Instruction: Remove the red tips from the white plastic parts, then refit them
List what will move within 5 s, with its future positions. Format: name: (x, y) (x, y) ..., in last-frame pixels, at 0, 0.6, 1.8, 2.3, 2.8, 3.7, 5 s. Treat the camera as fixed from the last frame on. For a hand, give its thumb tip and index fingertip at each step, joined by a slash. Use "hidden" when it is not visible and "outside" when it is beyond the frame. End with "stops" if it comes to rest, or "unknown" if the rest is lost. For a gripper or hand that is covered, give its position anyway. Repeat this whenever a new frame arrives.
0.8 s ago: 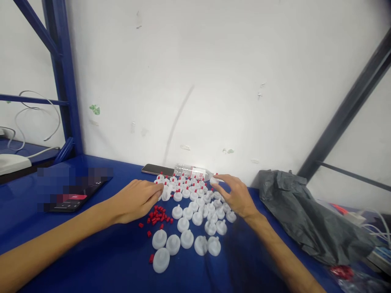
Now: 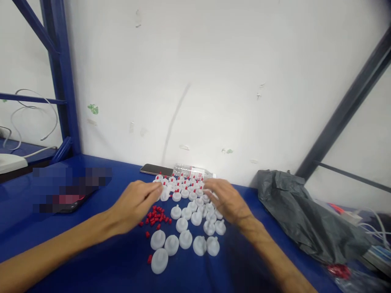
white plastic part: (207, 188) (220, 192) hidden hidden hidden hidden hidden
white plastic part: hidden hidden (182, 214) (218, 182) hidden hidden hidden
left hand: (163, 185)/(150, 201) (151, 204)/(145, 210) (174, 212)/(173, 218) (163, 198)/(152, 207) (144, 205)/(140, 210) (156, 191)/(155, 188) (162, 188)/(149, 204)
right hand: (207, 193)/(200, 189) (221, 185)/(217, 190) (180, 221)/(170, 203) (217, 184)/(213, 181) (211, 195)/(205, 191) (212, 191)/(207, 191) (213, 187)/(210, 182)

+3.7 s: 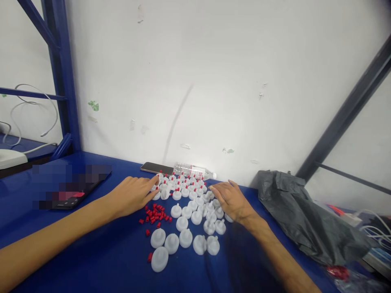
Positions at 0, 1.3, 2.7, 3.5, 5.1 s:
white plastic part: hidden hidden (165, 189) (176, 201) hidden
left hand: (156, 189)/(155, 186) (162, 187)/(149, 202) (164, 193)/(166, 186) (178, 207)/(176, 191) (177, 196)/(161, 208)
right hand: (212, 190)/(207, 190) (214, 186)/(210, 181) (231, 178)/(228, 184) (179, 222)/(176, 194) (185, 209)/(177, 200)

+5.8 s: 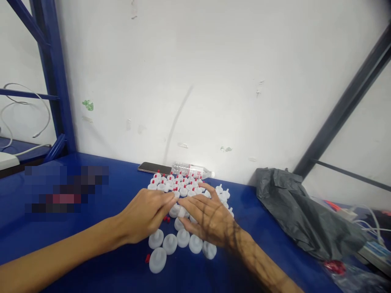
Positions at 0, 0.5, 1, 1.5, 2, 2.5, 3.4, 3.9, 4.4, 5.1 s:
white plastic part: (180, 209) (226, 177) (236, 186) (235, 202) hidden hidden hidden hidden hidden hidden
white plastic part: hidden hidden hidden hidden hidden hidden (170, 194) (211, 180) hidden hidden
left hand: (176, 202)/(164, 213) (156, 169)/(141, 182) (151, 184)/(152, 189) (150, 193)/(153, 194) (148, 199)/(148, 203) (152, 193)/(148, 203) (164, 189)/(153, 201) (153, 192)/(148, 197) (151, 197)/(145, 203) (169, 202)/(163, 201)
right hand: (183, 214)/(178, 203) (223, 182)/(221, 173) (231, 183)/(233, 190) (230, 194)/(237, 205) (211, 187)/(206, 187) (204, 191)/(198, 192) (175, 198)/(172, 200) (211, 179)/(207, 181) (205, 185)/(201, 188) (181, 202)/(173, 199)

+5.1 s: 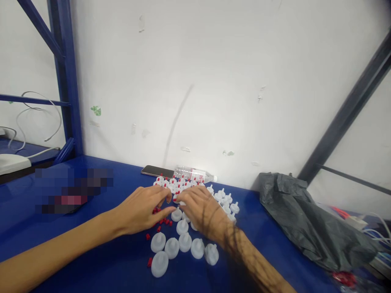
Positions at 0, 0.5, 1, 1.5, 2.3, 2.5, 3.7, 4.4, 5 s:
white plastic part: (181, 202) (208, 183) hidden hidden hidden hidden hidden hidden hidden
white plastic part: hidden hidden hidden (192, 197) (178, 208) (178, 203) hidden hidden hidden
left hand: (171, 205)/(166, 204) (163, 184)/(150, 197) (148, 201)/(146, 205) (154, 195)/(149, 205) (173, 203)/(169, 212) (175, 198)/(163, 211) (151, 196)/(153, 200) (153, 196)/(152, 202) (158, 189)/(155, 199)
right hand: (183, 205)/(175, 202) (206, 185)/(201, 184) (206, 190)/(200, 190) (195, 198)/(189, 199) (175, 215)/(171, 202) (176, 210)/(169, 201) (198, 194)/(191, 197) (191, 199)/(181, 196) (183, 200)/(175, 196)

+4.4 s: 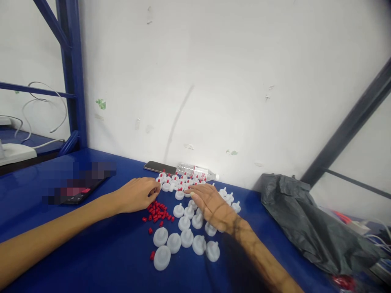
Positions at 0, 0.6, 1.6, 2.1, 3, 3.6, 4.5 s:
left hand: (156, 192)/(155, 197) (161, 185)/(157, 195) (167, 174)/(155, 189) (153, 188)/(151, 193) (168, 188)/(165, 192) (167, 184)/(155, 199) (154, 192)/(151, 195)
right hand: (193, 196)/(184, 193) (185, 197)/(177, 192) (190, 193)/(183, 195) (188, 198)/(180, 193) (187, 194)/(182, 191) (190, 193)/(184, 188) (194, 194)/(187, 188)

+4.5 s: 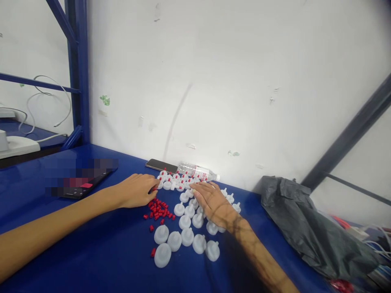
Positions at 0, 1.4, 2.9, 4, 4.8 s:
left hand: (156, 190)/(153, 193) (157, 190)/(153, 194) (176, 195)/(171, 200) (158, 184)/(158, 189) (154, 189)/(154, 193)
right hand: (195, 193)/(188, 187) (196, 194)/(188, 191) (180, 203)/(178, 200) (201, 191)/(193, 184) (209, 176)/(206, 178)

